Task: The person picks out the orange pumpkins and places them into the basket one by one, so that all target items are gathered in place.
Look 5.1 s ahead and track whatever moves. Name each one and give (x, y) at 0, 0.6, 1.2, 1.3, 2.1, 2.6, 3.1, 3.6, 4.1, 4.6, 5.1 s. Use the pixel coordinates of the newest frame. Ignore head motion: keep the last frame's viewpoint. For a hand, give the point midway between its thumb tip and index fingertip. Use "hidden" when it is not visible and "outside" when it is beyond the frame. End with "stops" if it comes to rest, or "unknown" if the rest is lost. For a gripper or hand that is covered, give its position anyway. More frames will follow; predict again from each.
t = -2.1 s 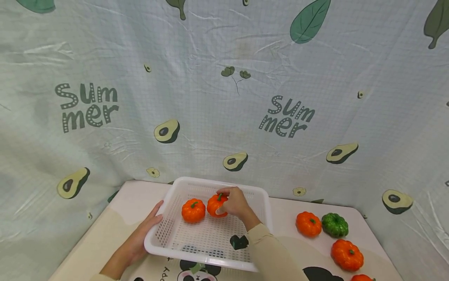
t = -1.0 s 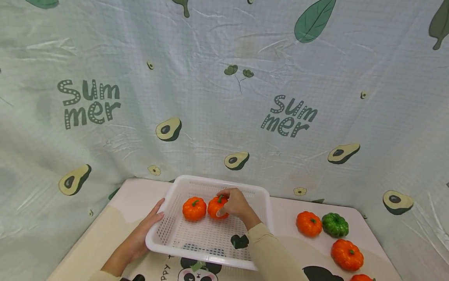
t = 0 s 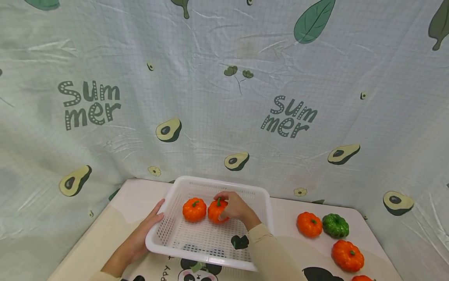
right hand: (213, 210) (213, 210) (218, 200) (219, 198) (245, 190) (258, 189) (275, 192) (291, 197) (303, 203) (311, 213) (309, 217)

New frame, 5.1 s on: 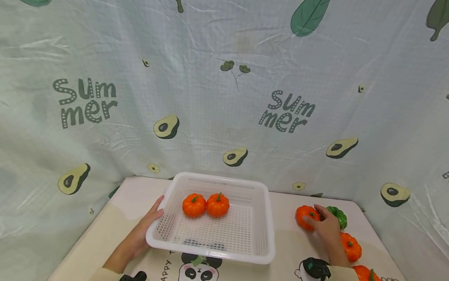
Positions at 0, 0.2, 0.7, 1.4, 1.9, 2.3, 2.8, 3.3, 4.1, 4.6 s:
small orange pumpkin: (307, 218) (307, 217) (305, 217) (304, 216) (301, 213) (299, 211) (296, 209) (290, 206) (285, 204) (279, 202)
right hand: (308, 211) (306, 211) (304, 213) (302, 212) (299, 209) (297, 208) (293, 206) (289, 203) (282, 200) (277, 199)

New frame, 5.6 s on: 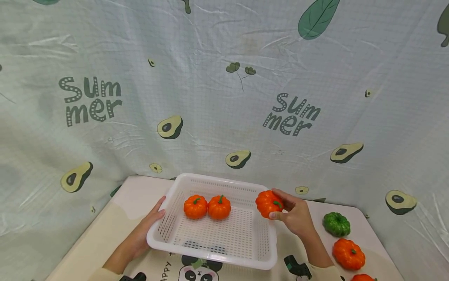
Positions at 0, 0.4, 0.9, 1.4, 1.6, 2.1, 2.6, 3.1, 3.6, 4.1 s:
small orange pumpkin: (269, 204) (266, 202) (262, 201) (257, 201) (256, 201) (252, 201) (250, 203) (248, 205) stops
right hand: (267, 201) (264, 200) (259, 197) (254, 199) (253, 198) (250, 198) (248, 200) (245, 202) stops

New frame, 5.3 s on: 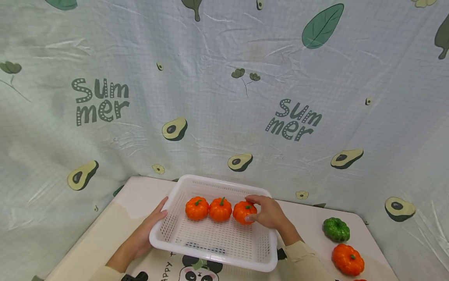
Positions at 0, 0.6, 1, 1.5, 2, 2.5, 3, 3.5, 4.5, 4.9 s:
right hand: (242, 208) (242, 210) (242, 210) (242, 210) (242, 212) (242, 211) (249, 202) (269, 204) (306, 225) (327, 236)

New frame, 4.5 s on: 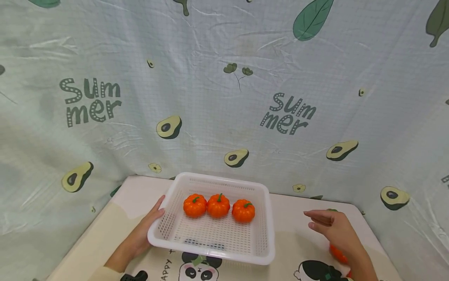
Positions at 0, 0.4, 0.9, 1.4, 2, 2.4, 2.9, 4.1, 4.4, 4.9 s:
large orange pumpkin: (350, 276) (350, 276) (350, 276) (350, 276) (357, 273) (355, 273) (349, 267) (318, 251) (310, 248) (298, 237)
right hand: (303, 218) (324, 228) (350, 246) unknown

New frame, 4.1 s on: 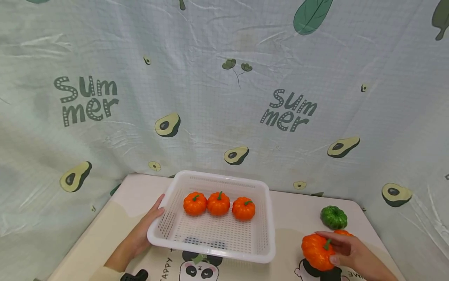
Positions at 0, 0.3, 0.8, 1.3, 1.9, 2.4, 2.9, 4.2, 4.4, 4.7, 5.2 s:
large orange pumpkin: (319, 251) (312, 249) (301, 240) (288, 231) (268, 224) (255, 220) (245, 218) (224, 217) (222, 218) (219, 218) (209, 219)
right hand: (316, 241) (310, 239) (300, 233) (288, 223) (267, 217) (253, 214) (240, 212) (220, 213) (218, 213) (215, 213) (206, 214)

